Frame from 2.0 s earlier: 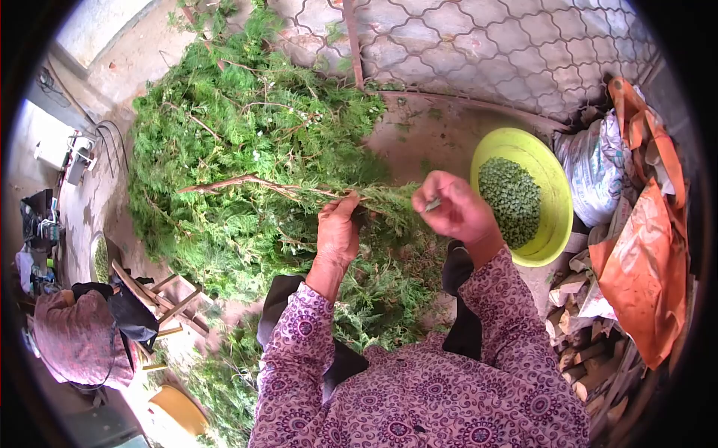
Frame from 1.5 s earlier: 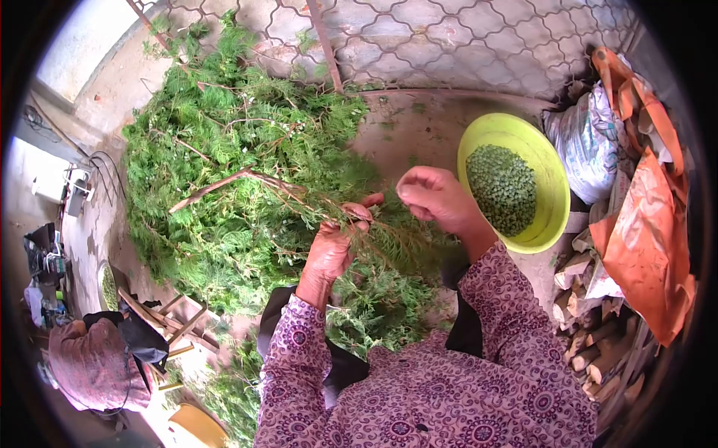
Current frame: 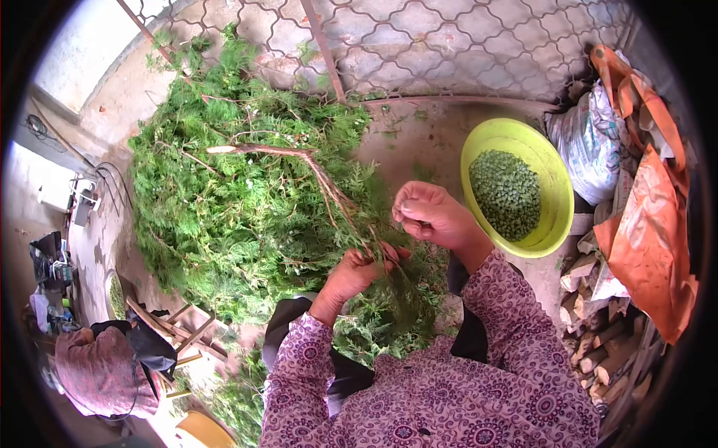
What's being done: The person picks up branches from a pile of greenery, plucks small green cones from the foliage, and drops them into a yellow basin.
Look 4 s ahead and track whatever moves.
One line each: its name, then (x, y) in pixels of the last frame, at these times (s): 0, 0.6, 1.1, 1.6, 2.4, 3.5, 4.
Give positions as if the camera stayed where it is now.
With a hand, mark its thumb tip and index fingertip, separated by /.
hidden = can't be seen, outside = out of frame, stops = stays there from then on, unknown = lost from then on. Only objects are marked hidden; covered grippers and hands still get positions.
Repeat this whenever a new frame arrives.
leafy cypress branch with long brown stem: (357, 224) (310, 229) (310, 215) (319, 209) (317, 213) (322, 216) (318, 220)
left hand: (390, 265)/(395, 258) (316, 237)/(318, 228) (297, 214)/(300, 206) (306, 205)/(309, 196) (307, 206)/(307, 198) (317, 211)/(319, 203) (324, 212)/(324, 208)
right hand: (409, 203)/(401, 208) (493, 148)/(499, 138) (415, 216)/(414, 195) (394, 216)/(393, 204) (391, 221)/(390, 224) (380, 221)/(379, 214) (383, 241)/(387, 245)

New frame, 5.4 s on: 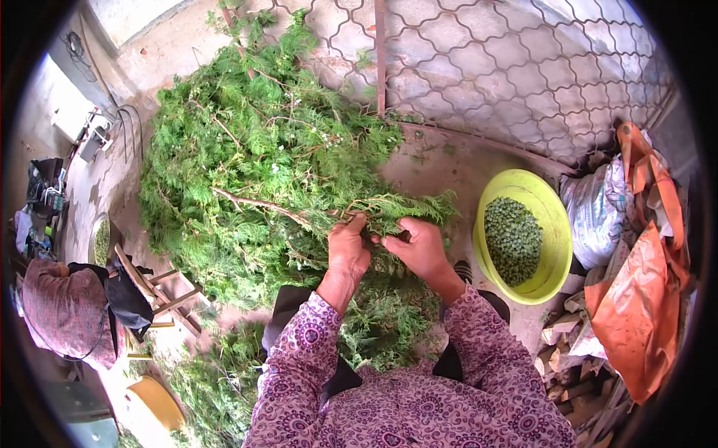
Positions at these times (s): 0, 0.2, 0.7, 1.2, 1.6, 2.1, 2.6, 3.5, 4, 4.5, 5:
leafy cypress branch with long brown stem: (353, 222) (357, 221) (347, 221) (357, 224) (358, 225) (363, 220) (358, 221) (341, 210) (364, 212) (408, 228) (420, 254)
handful of small green cones: hidden hidden (424, 235) hidden hidden hidden hidden (444, 239) hidden hidden hidden
left hand: (362, 215)/(362, 211) (367, 217)/(368, 213) (355, 213)/(355, 211) (362, 221)/(362, 217) (366, 225)/(367, 221) (363, 218)/(365, 214) (358, 214)/(362, 210) (326, 202)/(329, 197) (349, 204)/(361, 202) (399, 242)/(399, 213) (407, 259)/(419, 238)
right hand: (387, 240)/(398, 234) (393, 241)/(400, 243) (424, 237)/(418, 239) (422, 216)/(428, 210) (421, 212)/(426, 216) (440, 221)/(438, 219) (463, 218)/(459, 218) (435, 249)/(435, 221) (413, 250)/(408, 226) (438, 248)/(429, 229) (443, 258)/(429, 241)

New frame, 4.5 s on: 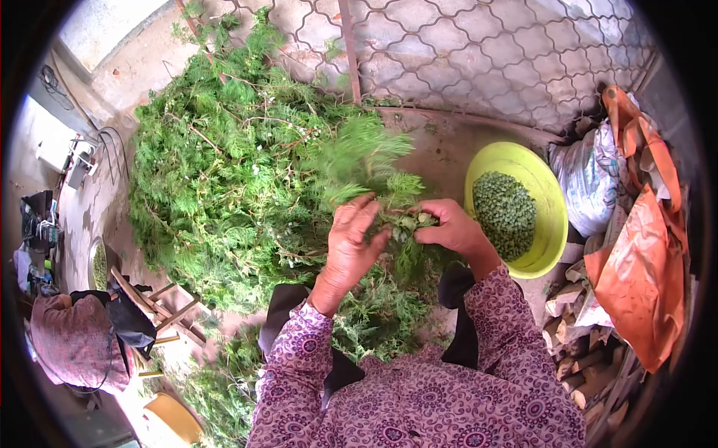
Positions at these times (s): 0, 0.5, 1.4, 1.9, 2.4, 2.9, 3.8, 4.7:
leafy cypress branch with long brown stem: (387, 215) (403, 240) (398, 238) (397, 239) (397, 238) (401, 240) (403, 231) (401, 233)
left hand: (380, 230)/(376, 201) (391, 246)/(400, 224) (377, 220)/(377, 222) (382, 225)/(384, 223) (381, 221)/(383, 222) (388, 218)/(390, 219) (377, 210)/(376, 209) (377, 211)/(378, 209)
right hand: (420, 233)/(409, 214) (426, 243)/(410, 226) (410, 229)/(402, 210) (407, 220)/(406, 202) (407, 217)/(406, 203) (402, 205)/(409, 200) (404, 192)/(402, 192) (400, 215)/(398, 203)

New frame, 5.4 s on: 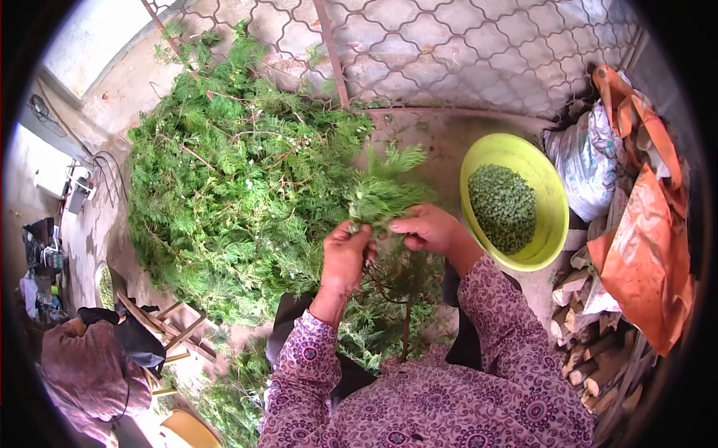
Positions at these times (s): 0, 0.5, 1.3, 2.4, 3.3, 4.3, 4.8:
leafy cypress branch with long brown stem: (390, 244) (368, 238) (376, 245) (378, 241) (377, 239) (384, 251) (407, 275)
handful of small green cones: hidden (415, 231) (400, 226) (391, 233) (410, 217) hidden hidden
left hand: (362, 224)/(363, 225) (347, 219)/(345, 213) (375, 232)/(373, 226) (378, 234)/(378, 231) (371, 228)/(373, 227) (386, 250)/(388, 251) (338, 295)/(330, 291)
right hand: (398, 222)/(394, 230) (408, 212)/(387, 209) (377, 233)/(383, 233) (387, 213)/(391, 233) (409, 202)/(404, 194) (413, 224)/(419, 221) (526, 201)/(537, 187)

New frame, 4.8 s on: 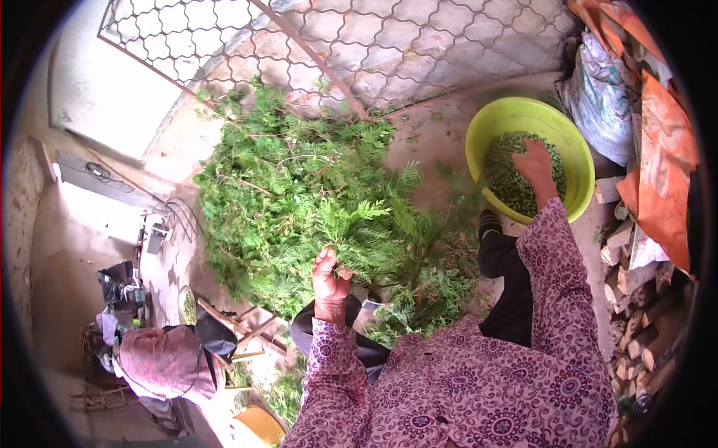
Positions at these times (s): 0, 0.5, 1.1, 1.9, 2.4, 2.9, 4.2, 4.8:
leafy cypress branch with long brown stem: (387, 235) (388, 228) (204, 299) hidden hidden hidden hidden hidden
left hand: (331, 253)/(326, 251) (299, 268)/(311, 252) (187, 324)/(193, 325) (266, 425)/(261, 429) (268, 344)/(260, 344) (352, 274)/(346, 263) (344, 280)/(347, 265) (344, 284)/(347, 268)
right hand: (516, 153)/(526, 136) (513, 161)/(518, 159) (502, 186)/(507, 183) (502, 193)/(507, 190) (492, 195)/(498, 190) (432, 240)/(435, 234) (379, 256)/(381, 251) (386, 263)/(388, 258)

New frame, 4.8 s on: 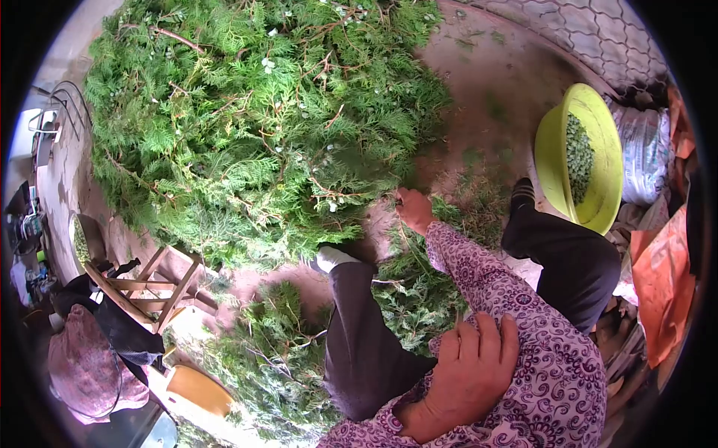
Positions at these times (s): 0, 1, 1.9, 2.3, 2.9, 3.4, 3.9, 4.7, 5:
leafy cypress branch with forked stem: (352, 92) (352, 92) (352, 92) (352, 92) (352, 92) (354, 87) (378, 105) (484, 130) (484, 130)
left hand: (497, 348)/(505, 317) (487, 355)/(490, 325) (498, 373)/(506, 340) (513, 372)/(517, 346) (489, 331)/(490, 305) (456, 314)/(452, 288) (474, 318)/(476, 291) (503, 319)/(507, 288) (473, 301)/(465, 272)
right hand: (399, 206)/(401, 199) (364, 233)/(361, 231) (478, 179)/(476, 179) (579, 158)/(564, 154) (343, 97)/(355, 55) (326, 97)/(341, 62) (348, 119)/(361, 116) (447, 143)/(433, 105) (313, 93)/(326, 52)

